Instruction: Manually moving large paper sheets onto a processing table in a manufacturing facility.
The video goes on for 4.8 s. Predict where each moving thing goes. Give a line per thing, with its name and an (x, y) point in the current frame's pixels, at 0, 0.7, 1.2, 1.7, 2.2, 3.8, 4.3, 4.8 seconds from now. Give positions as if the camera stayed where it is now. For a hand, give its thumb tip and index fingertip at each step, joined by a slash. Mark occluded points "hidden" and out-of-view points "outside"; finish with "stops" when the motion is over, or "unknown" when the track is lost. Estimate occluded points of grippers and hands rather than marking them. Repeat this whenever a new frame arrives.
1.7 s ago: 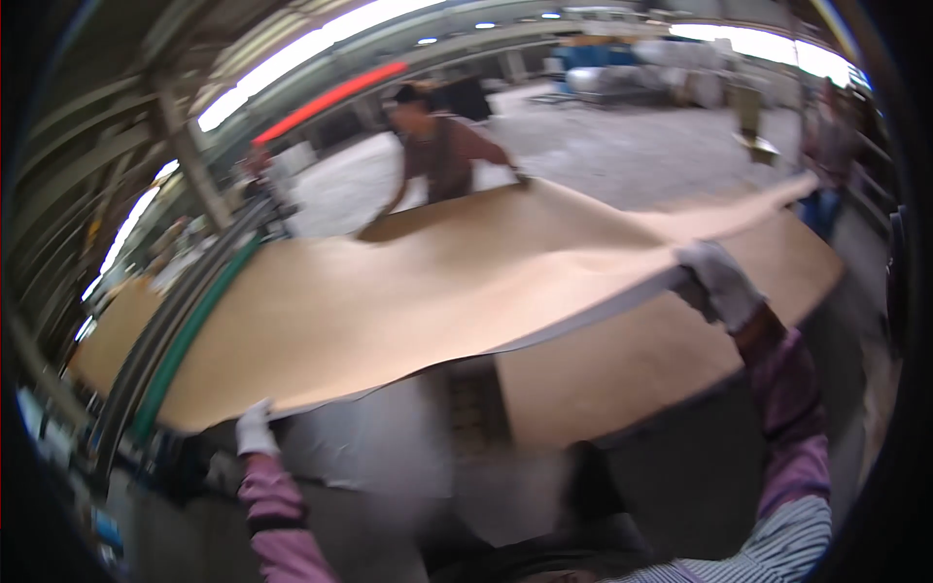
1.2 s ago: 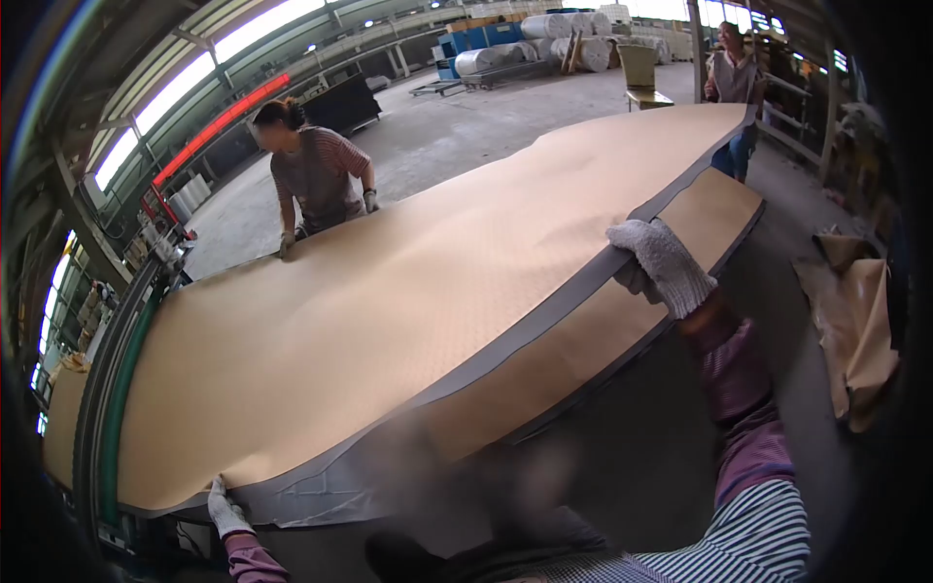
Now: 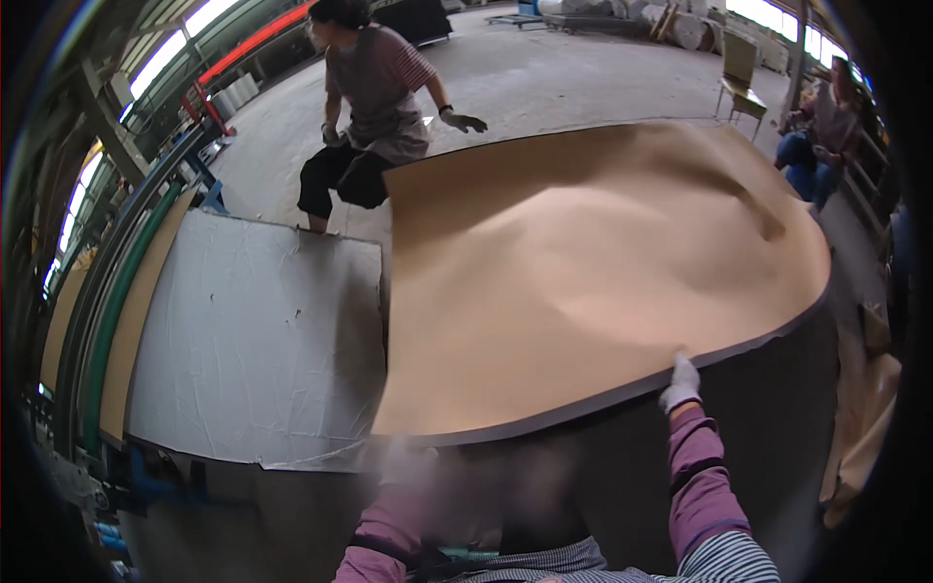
large tan sheet with grey edge: (598, 270) (609, 292) (592, 281) (605, 249) stops
large tan sheet with grey edge: (137, 313) (137, 313) (137, 313) (214, 356) (202, 353) (386, 347) (270, 347) (260, 322)
left hand: (419, 451)/(418, 433) (481, 424)/(482, 430) (481, 441)/(478, 449) (292, 474)/(296, 495) (291, 450)/(298, 451) (360, 462)/(361, 473) (467, 472)/(491, 468) (360, 450)/(375, 438)
right hand: (674, 354)/(666, 358) (632, 401)/(633, 403) (626, 401)/(624, 410) (630, 410)/(635, 415) (554, 437)/(550, 435) (633, 411)/(634, 398) (551, 446)/(531, 458) (590, 377)/(586, 390)

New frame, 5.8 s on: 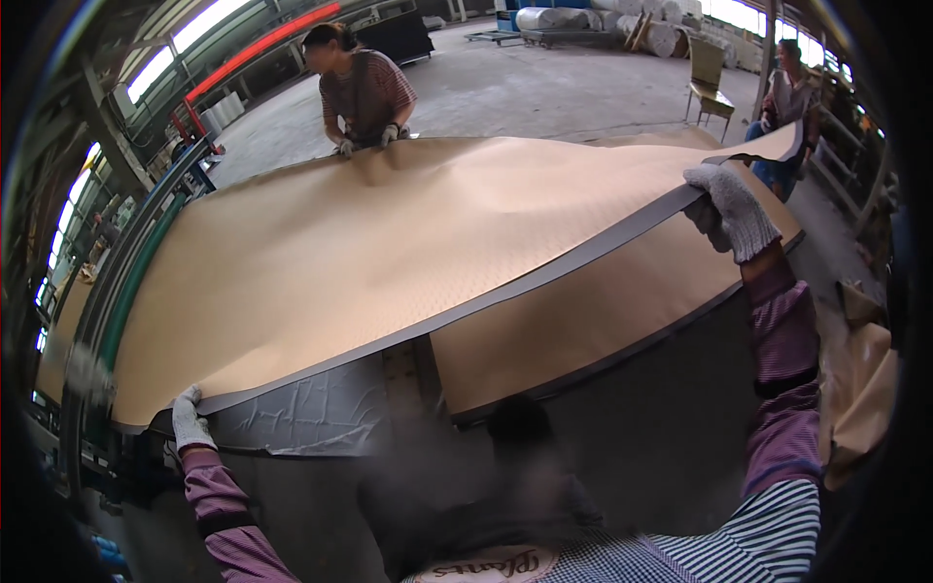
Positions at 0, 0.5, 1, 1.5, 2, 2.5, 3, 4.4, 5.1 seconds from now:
large tan sheet with grey edge: (408, 248) (507, 233) (564, 233) (534, 253) (521, 266) (669, 233) stops
large tan sheet with grey edge: hidden hidden (177, 299) (177, 299) (177, 299) (177, 299) (204, 338) (329, 292) (317, 269)
left hand: (193, 386)/(192, 383) (282, 383)/(293, 381) (449, 383)/(459, 390) (464, 413)/(463, 414) (438, 427)/(435, 431) (283, 485)/(276, 488) (239, 415)/(247, 415) (289, 428)/(312, 417) (412, 396)/(420, 400)
right hand: (692, 172)/(695, 189) (787, 196)/(774, 200) (583, 343)/(580, 347) (576, 382)/(576, 386) (563, 381)/(565, 392) (586, 376)/(587, 382) (518, 365)/(516, 370) (541, 395)/(540, 390) (424, 403)/(415, 409)

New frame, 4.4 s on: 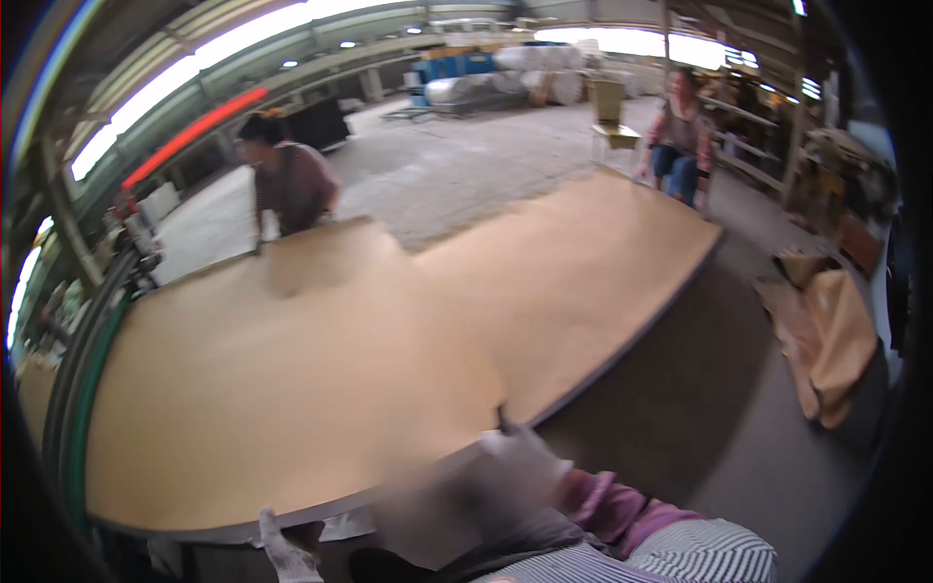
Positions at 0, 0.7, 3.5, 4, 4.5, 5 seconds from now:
large tan sheet with grey edge: (284, 379) (275, 358) (472, 322) (473, 347) (468, 348) (481, 339)
left hand: (268, 504)/(288, 492) (374, 461)/(382, 465) (347, 486)/(363, 493) (402, 487)/(401, 490) (421, 477)/(422, 475) (392, 488)/(389, 491)
right hand: (488, 440)/(486, 436) (384, 464)/(378, 472) (527, 406)/(520, 403) (578, 384)/(574, 393) (558, 408)/(557, 418) (564, 409)/(570, 416)

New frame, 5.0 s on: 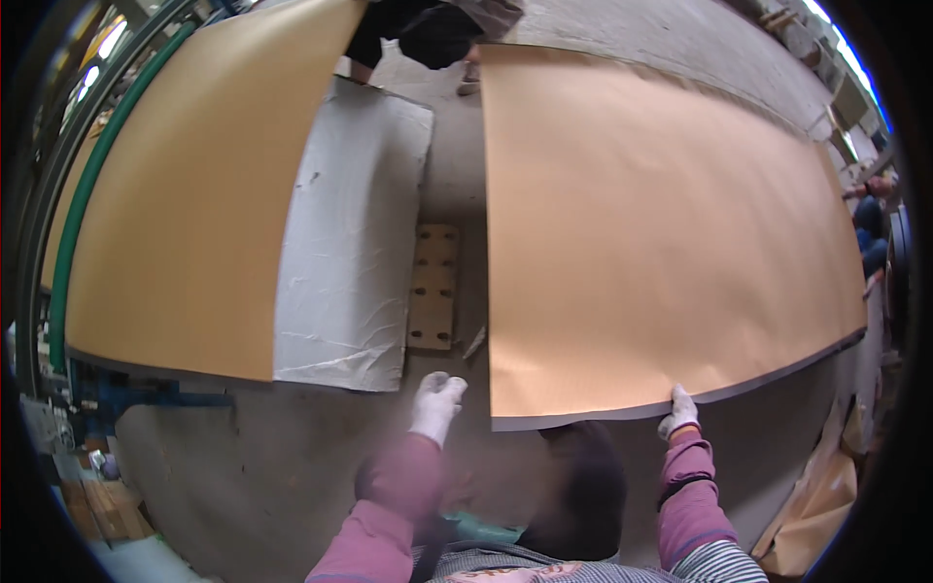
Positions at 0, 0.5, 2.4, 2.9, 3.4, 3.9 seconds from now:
large tan sheet with grey edge: (656, 233) (679, 218) stops
large tan sheet with grey edge: (197, 197) (197, 197) (368, 169) (356, 169) (351, 160) (336, 160)
left hand: (457, 381)/(450, 376) (268, 359)/(258, 379) (437, 447)/(460, 434) (287, 425)/(306, 403) (455, 480)/(483, 476) (167, 351)/(178, 348)
right hand: (679, 383)/(674, 389) (714, 411)/(713, 428) (525, 404)/(521, 405) (646, 390)/(635, 388) (638, 433)/(619, 450) (833, 403)/(828, 429)

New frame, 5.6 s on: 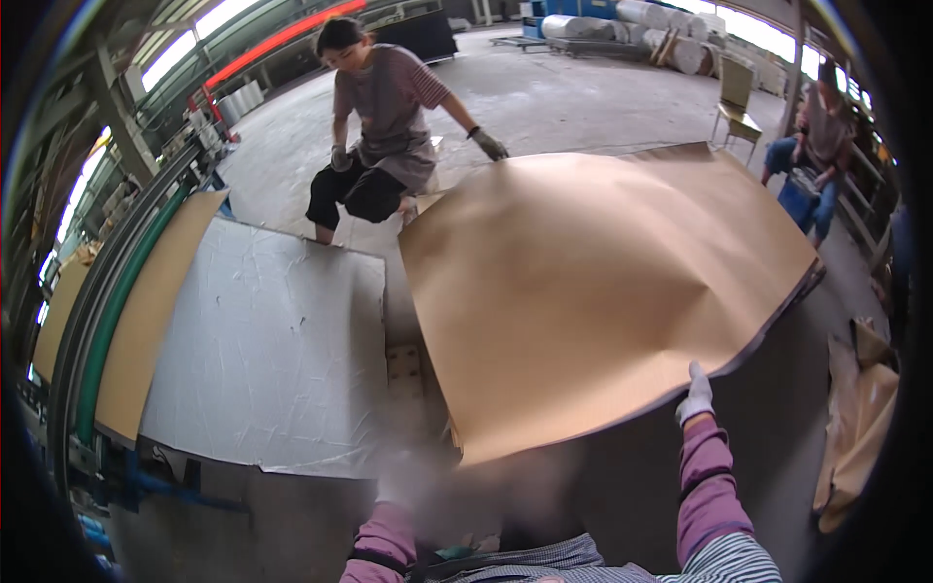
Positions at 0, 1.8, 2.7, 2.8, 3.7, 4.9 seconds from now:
large tan sheet with grey edge: (598, 291) (621, 257) stops
large tan sheet with grey edge: (149, 306) (233, 344) (296, 298) (300, 294) (357, 307) (435, 261)
left hand: (414, 457)/(413, 456) (244, 453)/(265, 459) (385, 460)/(408, 459) (363, 471)/(388, 460) (385, 466)/(408, 462) (227, 382)/(242, 377)
right hand: (689, 365)/(673, 368) (551, 455)/(553, 452) (417, 476)/(419, 470) (448, 463)/(450, 462) (434, 473)/(436, 458) (577, 372)/(571, 398)

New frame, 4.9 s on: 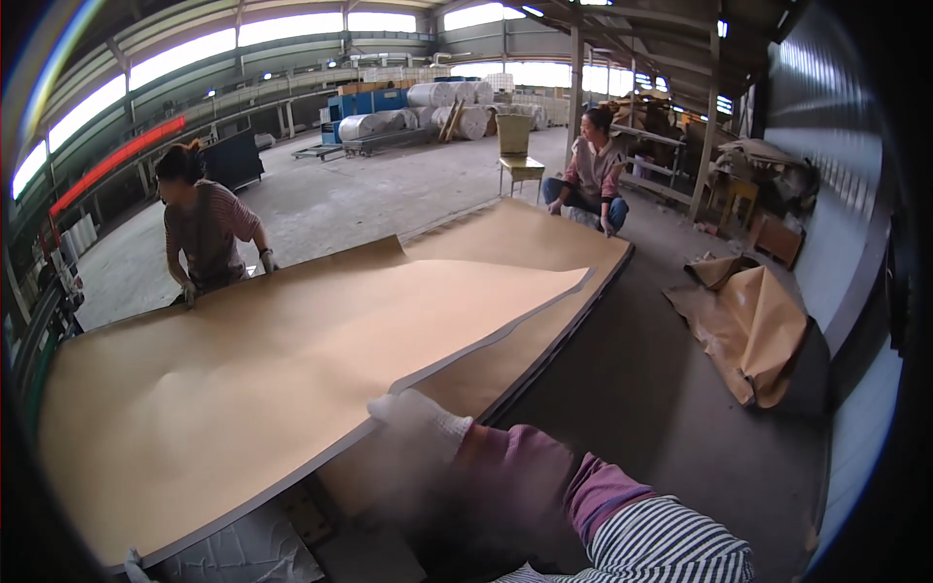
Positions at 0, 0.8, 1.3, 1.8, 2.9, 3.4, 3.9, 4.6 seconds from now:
large tan sheet with grey edge: (270, 372) (264, 370) (325, 359) (415, 323) (329, 389) stops
large tan sheet with grey edge: hidden hidden hidden hidden hidden hidden (116, 506) (151, 446)
left hand: (147, 511)/(156, 506) (114, 547)/(120, 544) (206, 524)/(222, 516) (377, 483)/(383, 477) outside outside (233, 574)/(242, 578) (312, 538)/(331, 545)
right hand: (372, 404)/(380, 424) (415, 304)/(434, 310) (587, 210)/(587, 220) (453, 402)/(455, 395) (488, 449)/(492, 457) (416, 501)/(416, 489) (406, 506)/(405, 501) (370, 552)/(362, 531)

